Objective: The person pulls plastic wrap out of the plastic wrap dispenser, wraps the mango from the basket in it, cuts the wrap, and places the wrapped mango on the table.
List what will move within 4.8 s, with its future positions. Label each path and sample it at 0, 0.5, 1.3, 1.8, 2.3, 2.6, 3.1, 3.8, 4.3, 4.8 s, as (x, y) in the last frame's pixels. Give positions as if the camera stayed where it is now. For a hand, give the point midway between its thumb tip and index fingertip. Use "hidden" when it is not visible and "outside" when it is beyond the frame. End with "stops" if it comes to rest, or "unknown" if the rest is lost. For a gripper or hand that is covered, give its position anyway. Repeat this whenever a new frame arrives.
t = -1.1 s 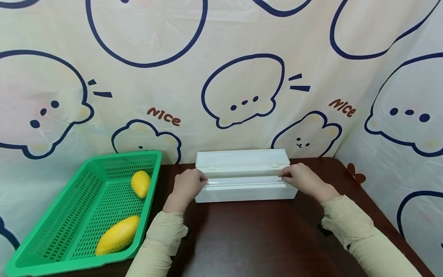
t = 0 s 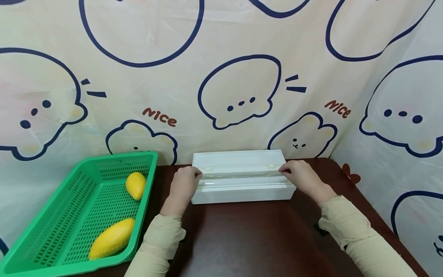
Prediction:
clear plastic wrap sheet: (240, 176) (241, 174) (243, 170) (243, 167) (243, 165) (244, 164) (245, 164) (248, 170) (250, 190) (249, 209)
left hand: (198, 175) (196, 171) (196, 162) (196, 156) (195, 152) (194, 151) (194, 149) (194, 162) (198, 195) (200, 233)
right hand: (277, 172) (278, 167) (283, 161) (284, 157) (287, 153) (289, 152) (293, 150) (299, 164) (306, 201) (301, 227)

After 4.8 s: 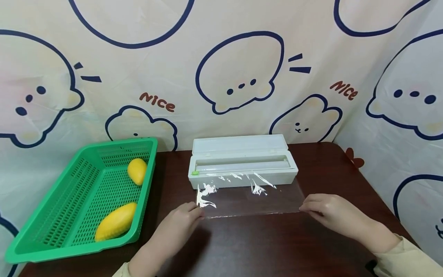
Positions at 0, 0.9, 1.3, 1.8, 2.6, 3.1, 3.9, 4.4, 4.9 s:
clear plastic wrap sheet: (249, 195) (246, 199) (246, 199) (246, 200) (242, 199) (238, 202) hidden hidden (262, 197)
left hand: (200, 219) (196, 227) (199, 228) (199, 228) stops
right hand: (300, 213) (286, 220) (288, 221) (287, 221) (258, 194) (169, 183) (103, 221) (110, 225) (106, 219)

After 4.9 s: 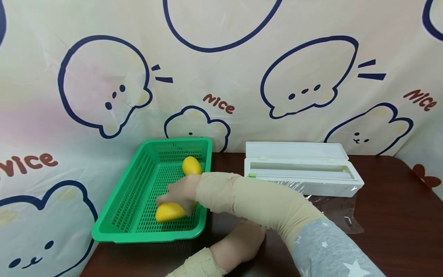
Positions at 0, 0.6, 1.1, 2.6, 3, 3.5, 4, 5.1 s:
large yellow mango: (174, 209) (205, 179) (265, 180) (291, 209) stops
clear plastic wrap sheet: (327, 207) (293, 213) (302, 210) (297, 199) (296, 199) (298, 199) (298, 199) (293, 200)
left hand: (258, 234) (255, 235) (254, 234) (257, 222) (256, 212) (274, 205) (281, 202) (268, 214)
right hand: (169, 211) (203, 178) (260, 180) (288, 208) stops

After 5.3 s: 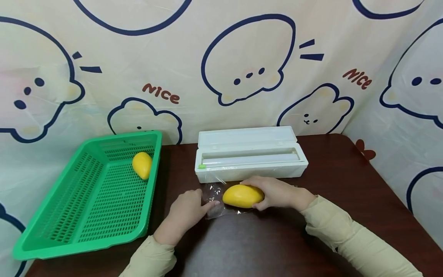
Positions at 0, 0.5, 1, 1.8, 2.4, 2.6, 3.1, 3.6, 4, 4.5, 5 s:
clear plastic wrap sheet: (242, 189) (242, 190) (247, 188) (247, 187) (247, 187) (248, 187) (258, 192) (264, 193) (264, 192) (255, 188) (250, 187)
left hand: (206, 205) (202, 202) (223, 190) (228, 196) (229, 195) (231, 196) (233, 196) (234, 195) (236, 194) stops
right hand: (241, 195) (242, 195) (241, 196) (242, 196) (242, 195) (243, 196) (261, 195) (294, 199) (295, 192) (275, 179) (250, 183)

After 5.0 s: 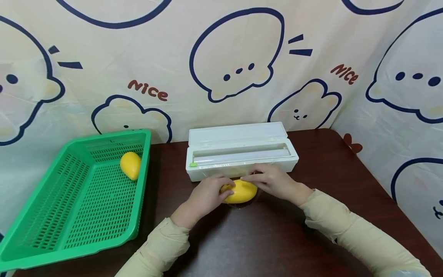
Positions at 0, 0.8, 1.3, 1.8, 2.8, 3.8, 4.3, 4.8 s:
large yellow mango: (239, 192) (239, 191) (240, 192) (241, 190) (239, 186) (234, 180) (238, 179) (240, 175)
clear plastic wrap sheet: (242, 184) (240, 182) (241, 183) (241, 182) (240, 179) (236, 175) (239, 175) (240, 173)
left hand: (230, 191) (229, 197) (229, 194) (232, 193) (232, 185) (228, 183) (232, 185) (229, 173)
right hand: (242, 180) (243, 195) (239, 191) (238, 189) (242, 181) (236, 182) (236, 177) (236, 175)

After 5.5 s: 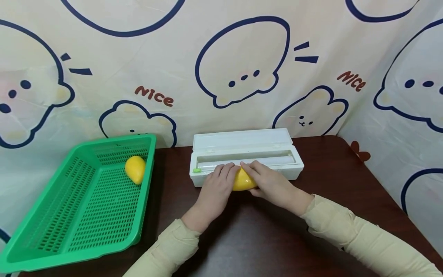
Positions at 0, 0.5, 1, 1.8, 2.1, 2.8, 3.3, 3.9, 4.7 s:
large yellow mango: (242, 179) (241, 180) (242, 182) (242, 184) (242, 185) (242, 186) (242, 188) (242, 190) (244, 193)
clear plastic wrap sheet: (242, 177) (242, 177) (242, 179) (243, 180) (243, 180) (243, 182) (243, 183) (242, 184) (245, 186)
left hand: (228, 176) (227, 180) (227, 182) (225, 186) (226, 186) (227, 188) (228, 189) (232, 193) (236, 195)
right hand: (240, 177) (242, 180) (243, 182) (244, 185) (244, 185) (244, 186) (243, 187) (243, 190) (246, 192)

